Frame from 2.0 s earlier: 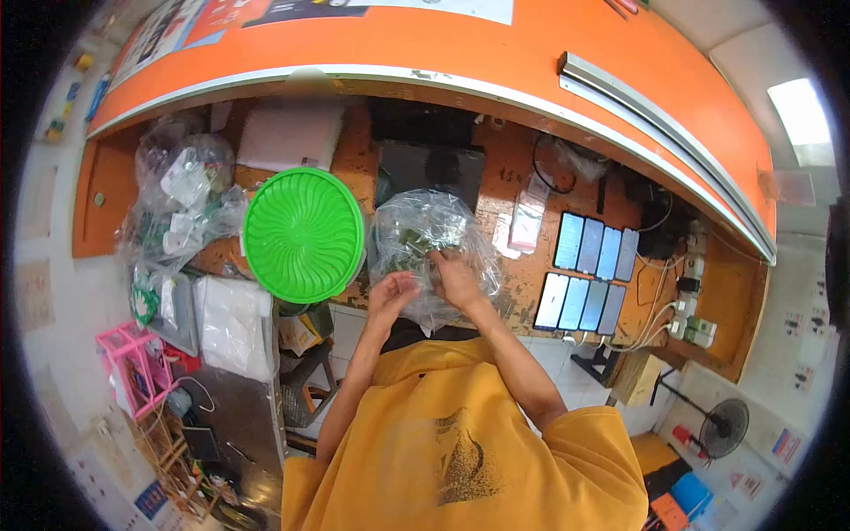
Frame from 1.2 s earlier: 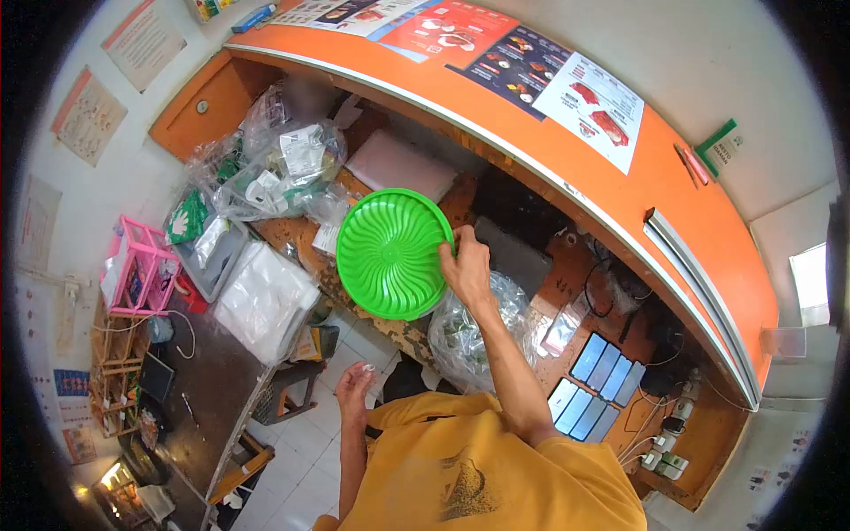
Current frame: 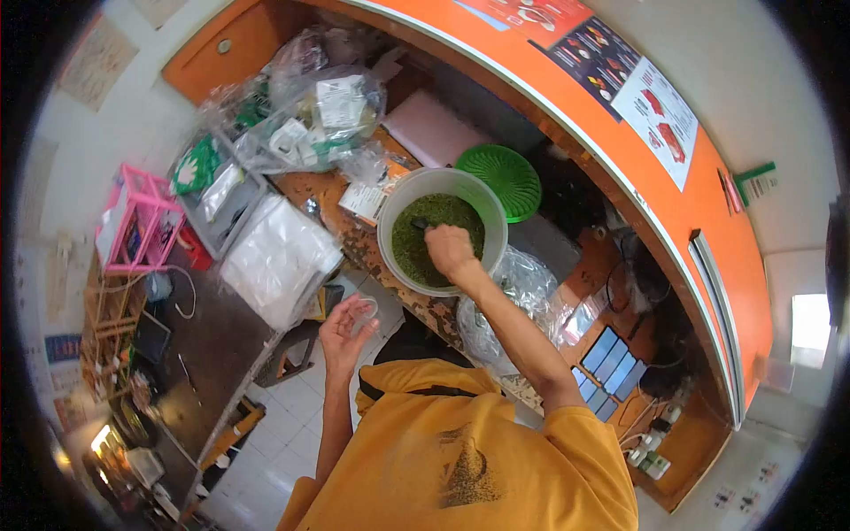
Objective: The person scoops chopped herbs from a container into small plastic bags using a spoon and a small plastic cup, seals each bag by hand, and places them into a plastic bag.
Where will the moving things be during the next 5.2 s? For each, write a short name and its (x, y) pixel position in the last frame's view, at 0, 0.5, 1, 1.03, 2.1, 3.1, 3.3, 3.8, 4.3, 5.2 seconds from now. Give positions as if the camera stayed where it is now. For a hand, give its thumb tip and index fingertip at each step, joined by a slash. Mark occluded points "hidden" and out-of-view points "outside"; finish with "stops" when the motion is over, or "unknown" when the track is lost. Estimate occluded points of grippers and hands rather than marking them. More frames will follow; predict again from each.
dark spoon: (424, 226) (448, 252) (435, 263) (440, 263) hidden (447, 232) stops
small clear zip bag: (363, 311) (364, 289) (380, 216) (382, 215) (438, 226) (532, 350) (529, 344) hidden hidden hidden
small clear zip bag: hidden hidden hidden hidden hidden hidden hidden (563, 319) (608, 341) (526, 323)
left hand: (376, 323)/(358, 295) (381, 301)/(361, 268) (393, 231)/(382, 192) (395, 230)/(385, 191) (444, 241)/(428, 201) (523, 339)/(523, 336) (537, 324)/(537, 324) (499, 331)/(498, 302) (557, 338)/(564, 312) (530, 318)/(525, 317)
right hand: (434, 240)/(436, 241) (470, 267)/(470, 265) (465, 282)/(455, 274) (469, 282)/(459, 274) (441, 243)/(448, 229) (540, 363)/(559, 353) (552, 384)/(564, 376) (565, 325)/(564, 322) (619, 339)/(611, 342) (529, 331)/(543, 319)

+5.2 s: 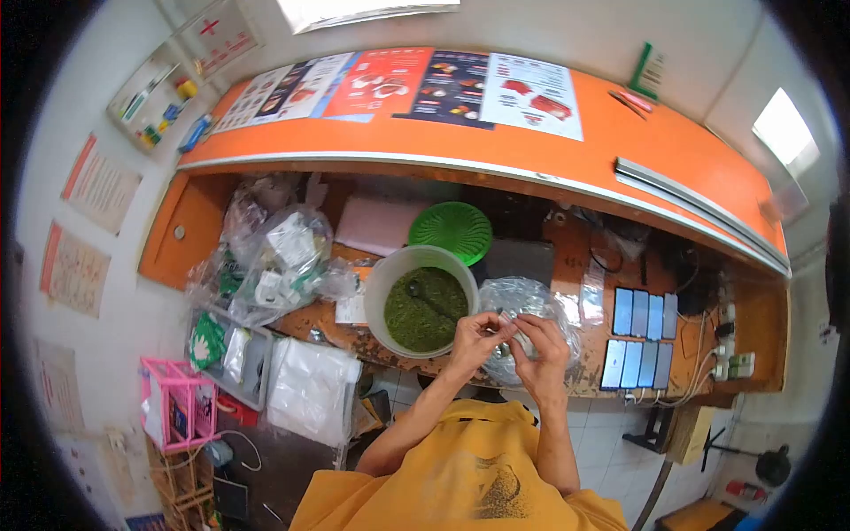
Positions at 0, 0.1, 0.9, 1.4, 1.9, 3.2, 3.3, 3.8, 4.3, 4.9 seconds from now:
dark spoon: (426, 300) (426, 300) (426, 300) (426, 300) (426, 300) (418, 292) (416, 288) (428, 321) (450, 295) hidden
small clear zip bag: (510, 333) (505, 335) (495, 353) (490, 353) (497, 349) (362, 395) (352, 401) (353, 359) (411, 303) (409, 303)
left hand: (513, 328)/(510, 329) (508, 329)/(503, 330) (497, 348)/(491, 350) (494, 349)/(490, 349) (488, 353)/(482, 353) (380, 398)/(358, 371) (369, 402)/(346, 377) (368, 362)/(343, 337) (426, 308)/(408, 280) (430, 312)/(398, 278)
right hand: (514, 338)/(517, 323) (512, 337)/(510, 327) (498, 354)/(496, 347) (501, 354)/(498, 349) (512, 340)/(517, 335) (434, 300)/(434, 295) (431, 300)/(432, 297) (439, 324)/(440, 327) (465, 316)/(465, 306) (419, 298)/(416, 290)

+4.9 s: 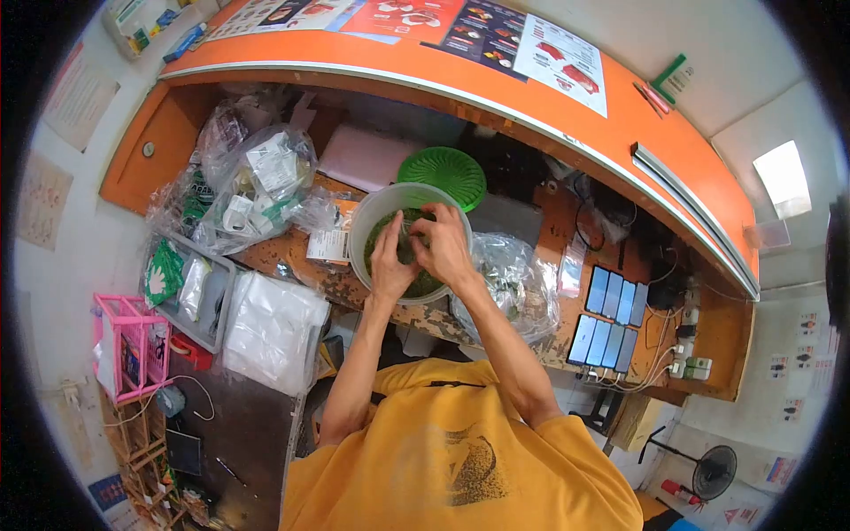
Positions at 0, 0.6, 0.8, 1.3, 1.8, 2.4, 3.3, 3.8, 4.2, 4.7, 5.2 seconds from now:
small clear zip bag: (405, 243) (417, 233) (427, 232) (505, 281) (515, 296) hidden hidden hidden hidden hidden hidden
small clear zip bag: hidden hidden hidden hidden (567, 284) (590, 278) (545, 307) (538, 297) (538, 307) (540, 302) (568, 348)
left hand: (423, 255)/(396, 213) (404, 223)/(409, 220) (416, 225)/(420, 223) (492, 271)/(493, 270) (514, 304)/(512, 286) (536, 298)/(534, 291) (529, 295)/(527, 295) (531, 304)/(521, 303) (520, 307)/(517, 305) (522, 296)/(517, 273) (552, 363)/(583, 338)
right hand: (418, 238)/(417, 228) (434, 227)/(434, 216) (442, 230)/(443, 216) (519, 286)/(527, 273) (575, 299)/(579, 292) (595, 280)/(589, 275) (547, 318)/(556, 300) (544, 305)/(547, 288) (553, 308)/(559, 300) (555, 314)/(554, 309) (557, 359)/(568, 339)

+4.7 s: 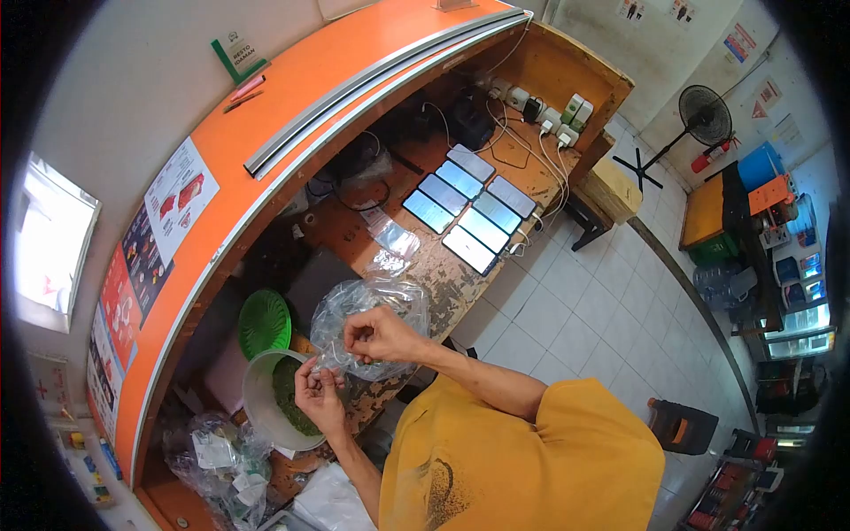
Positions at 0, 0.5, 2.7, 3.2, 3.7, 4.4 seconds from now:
dark spoon: (299, 390) (299, 390) (299, 390) (299, 390) (294, 393) (310, 416)
small clear zip bag: (335, 358) (390, 353) hidden (298, 453) (326, 508) (284, 481)
left hand: (327, 368)/(312, 356) (405, 368)/(389, 330) (421, 364)/(414, 346) (314, 448)/(287, 444) (330, 496)/(313, 501) (293, 473)/(274, 477)
right hand: (353, 348)/(349, 345) (402, 361)/(391, 338) (489, 335)/(489, 322) (309, 360)/(307, 350) (306, 379)/(303, 377) (308, 401)/(308, 401)

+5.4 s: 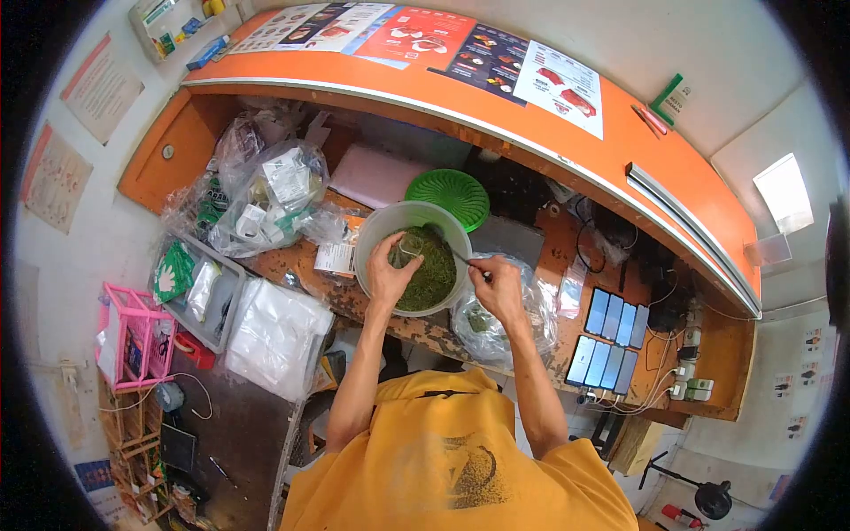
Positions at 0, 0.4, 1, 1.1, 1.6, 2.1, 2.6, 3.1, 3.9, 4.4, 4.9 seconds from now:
dark spoon: (450, 250) hidden hidden hidden hidden (416, 268) (416, 268) (416, 268) (416, 268) (416, 268) hidden
small clear zip bag: (408, 248) (404, 247) (427, 258) (432, 259) (455, 271) (522, 315) hidden hidden hidden hidden hidden
small clear zip bag: hidden hidden hidden hidden hidden hidden (546, 287) (570, 286) (543, 324) (544, 340) (558, 350)
left hand: (419, 259)/(402, 234) (417, 261)/(393, 226) (419, 249)/(421, 244) (424, 249)/(427, 246) (452, 269)/(449, 267) (527, 316)/(528, 302) (489, 340)/(485, 324) (538, 345)/(538, 331) (543, 322)/(541, 316) (544, 341)/(539, 339) (562, 339)/(558, 345)
right hand: (471, 272)/(471, 260) (415, 250)/(416, 241) (438, 257)/(439, 240) (445, 258)/(448, 239) (470, 276)/(476, 262) (578, 326)/(582, 321) (549, 295)/(556, 285) (566, 289)/(570, 288) (544, 343)/(544, 337) (548, 345)/(555, 344) (568, 348)/(570, 347)

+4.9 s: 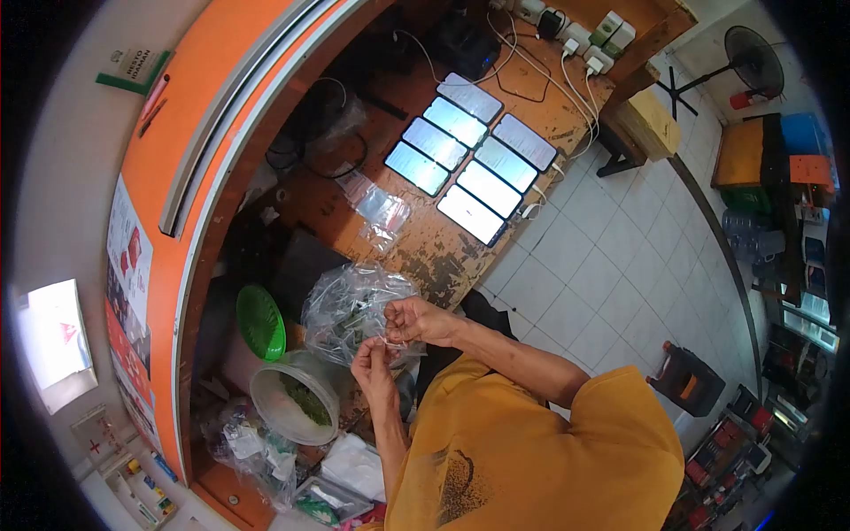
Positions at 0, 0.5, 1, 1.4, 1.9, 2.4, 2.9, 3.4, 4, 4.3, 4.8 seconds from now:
small clear zip bag: (389, 344) (387, 332) (369, 328) (403, 342) (373, 360) (378, 368) (380, 351) (405, 351) (385, 389) (340, 433) (330, 475)
left hand: (376, 338)/(384, 340) (377, 330)/(371, 327) (372, 341)/(345, 323) (424, 352)/(396, 319) (392, 358)/(365, 339) (394, 370)/(364, 354) (392, 351)/(368, 329) (416, 360)/(396, 331) (402, 396)/(375, 370) (357, 433)/(326, 420) (338, 470)/(313, 466)
right hand: (387, 338)/(393, 327) (395, 321)/(392, 313) (395, 327)/(390, 318) (418, 340)/(402, 325) (395, 200)/(403, 172) (376, 194)/(386, 160) (398, 340)/(387, 335) (420, 352)/(407, 337) (400, 389)/(386, 377) (322, 409)/(317, 398) (306, 392)/(304, 385)

